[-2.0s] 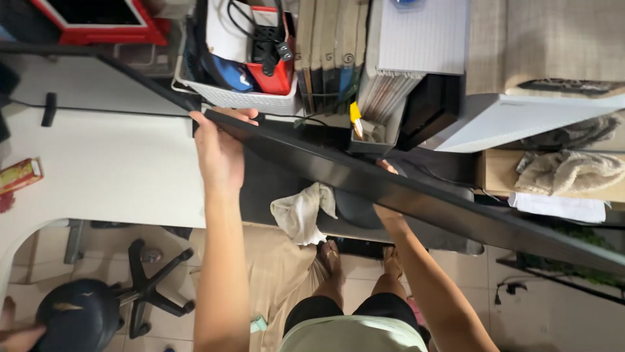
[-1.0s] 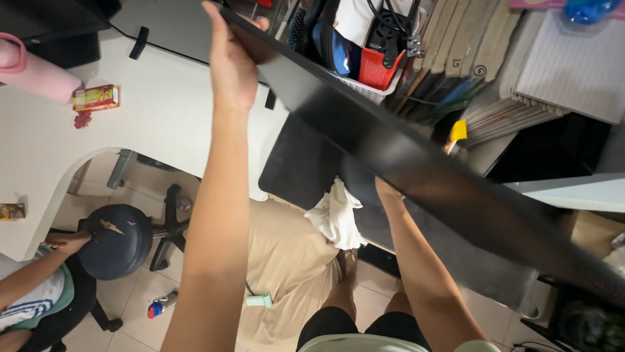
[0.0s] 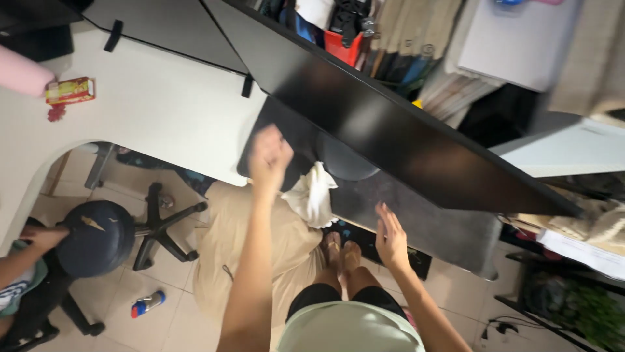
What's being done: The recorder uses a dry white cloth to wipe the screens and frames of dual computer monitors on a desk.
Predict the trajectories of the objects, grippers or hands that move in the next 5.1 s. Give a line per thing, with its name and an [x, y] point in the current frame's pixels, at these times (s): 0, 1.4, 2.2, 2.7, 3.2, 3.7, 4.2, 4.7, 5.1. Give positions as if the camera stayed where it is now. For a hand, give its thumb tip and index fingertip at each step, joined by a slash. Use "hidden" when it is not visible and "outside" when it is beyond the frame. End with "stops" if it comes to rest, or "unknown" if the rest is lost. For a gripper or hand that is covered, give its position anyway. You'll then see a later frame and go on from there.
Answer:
white cloth: [312, 196] [334, 238] [367, 205] [411, 257] [554, 290] [476, 186] [290, 33] [256, 6] [285, 29]
left hand: [288, 146]/[275, 129] [333, 244]/[327, 229] [345, 179]/[345, 167] [367, 200]/[369, 191] outside outside outside outside outside
right hand: [381, 221]/[379, 207] [340, 265]/[342, 213] [364, 238]/[373, 220] [461, 284]/[444, 236] [563, 273]/[624, 265] [464, 176]/[532, 159] [249, 35]/outside [215, 6]/outside [235, 34]/outside

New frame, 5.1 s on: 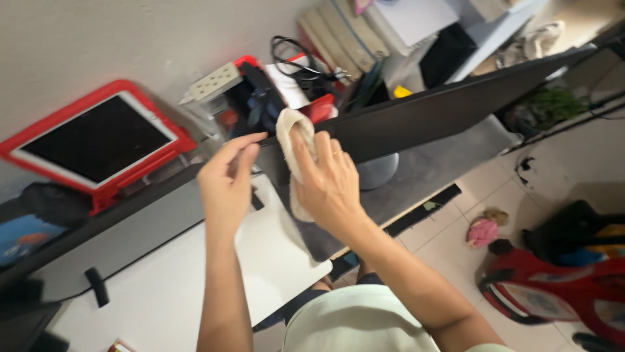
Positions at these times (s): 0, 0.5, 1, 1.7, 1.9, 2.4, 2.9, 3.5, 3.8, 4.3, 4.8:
white cloth: [294, 142] [503, 100] [558, 102] [472, 139] [455, 154] [440, 156] [382, 183] [309, 208] [295, 233] [297, 193] [299, 206]
left hand: [254, 143]/[261, 134] [255, 146]/[257, 133] [416, 83]/[413, 58] [516, 68]/[540, 43] [522, 63]/[541, 38] [338, 104]/[335, 84] [287, 138]/[290, 123] [278, 142]/[283, 126] [276, 134]/[288, 119] [271, 127]/[299, 125] [272, 148]/[287, 134]
right hand: [297, 177]/[292, 128] [494, 105]/[527, 60] [584, 71]/[576, 62] [485, 123]/[478, 117] [462, 136]/[457, 134] [432, 158]/[428, 155] [379, 200]/[375, 189] [316, 216]/[309, 192] [299, 234]/[281, 205] [304, 193]/[290, 155] [312, 222]/[298, 192]

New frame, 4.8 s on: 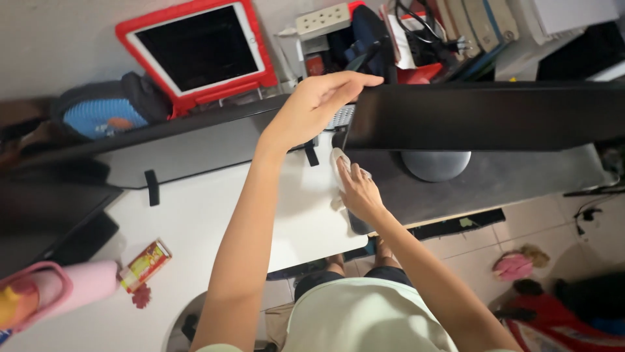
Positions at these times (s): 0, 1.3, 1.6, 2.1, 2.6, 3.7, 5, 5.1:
white cloth: [338, 171] [388, 162] [357, 130] [560, 113] [529, 114] [497, 125] [424, 149] [384, 149]
left hand: [359, 88]/[376, 81] [366, 78]/[382, 72] [379, 72]/[393, 84] [366, 63]/[381, 77] [364, 60]/[381, 76] [357, 63]/[374, 75] [350, 63]/[366, 74] [349, 60]/[366, 73]
right hand: [344, 191]/[342, 157] [371, 180]/[391, 155] [338, 152]/[341, 120] [531, 121]/[584, 106] [484, 130]/[542, 111] [521, 136]/[493, 119] [404, 161]/[429, 144] [369, 165]/[381, 145]

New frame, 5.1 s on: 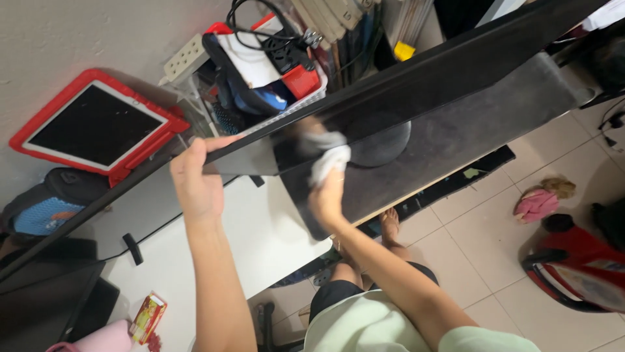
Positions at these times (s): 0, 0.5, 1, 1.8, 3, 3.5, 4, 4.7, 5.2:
white cloth: [331, 163] [325, 190] [461, 81] [530, 65] [457, 117] [589, 55] [365, 126] [560, 50] [282, 171]
left hand: [197, 143]/[228, 141] [228, 112]/[236, 99] outside outside outside [367, 70]/[372, 62] [311, 130]/[334, 105] [317, 130]/[346, 109] [312, 135]/[340, 112]
right hand: [322, 183]/[326, 160] [332, 184]/[331, 171] [434, 99]/[471, 73] [534, 65]/[540, 59] [479, 97]/[469, 99] [597, 53]/[615, 43] [387, 146]/[375, 109] [562, 50]/[602, 31] [264, 192]/[259, 184]

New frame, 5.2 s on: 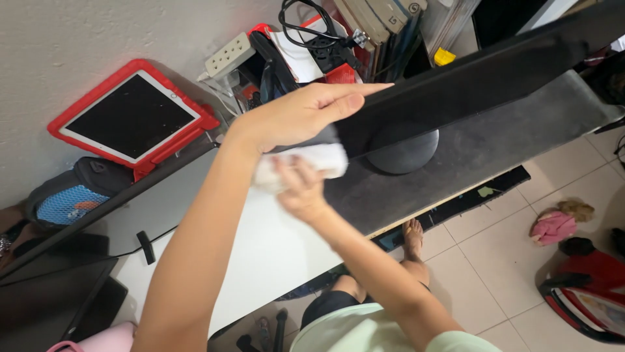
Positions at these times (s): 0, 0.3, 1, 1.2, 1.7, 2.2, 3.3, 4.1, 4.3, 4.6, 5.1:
white cloth: [305, 163] [558, 52] [332, 160] [504, 92] [413, 139] [306, 181] [485, 142] stops
left hand: [363, 105]/[387, 88] [366, 96]/[389, 83] [366, 98]/[384, 84] [367, 92]/[385, 79] [372, 95]/[393, 77] [367, 96]/[388, 81] [396, 107]/[411, 74] [560, 176]/[585, 150] outside outside outside
right hand: [287, 181]/[285, 171] [530, 66]/[580, 56] [317, 187]/[311, 160] [483, 107]/[515, 98] [409, 144]/[420, 130] [315, 174]/[317, 168] [555, 115]/[552, 115] outside outside outside outside

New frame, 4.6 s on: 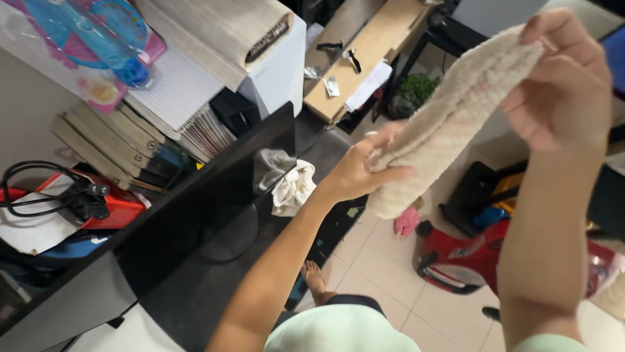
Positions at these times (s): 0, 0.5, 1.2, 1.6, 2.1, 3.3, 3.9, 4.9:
beige textured cloth: [449, 117] [325, 251] [223, 339] [244, 312] [276, 211] [292, 130] [297, 120] [296, 133]
left hand: [405, 173]/[404, 128] [346, 260]/[349, 216] [220, 322]/[212, 312] [153, 333]/[166, 319] [272, 106]/[281, 108] [282, 99]/[305, 93] [287, 101]/[302, 94] [287, 106]/[304, 89]
right hand: [533, 69]/[538, 57] [372, 286]/[345, 182] [279, 296]/[272, 270] [266, 280]/[275, 261] [294, 188]/[311, 170] [283, 138]/[302, 121] [292, 132]/[310, 113] [292, 143]/[306, 125]

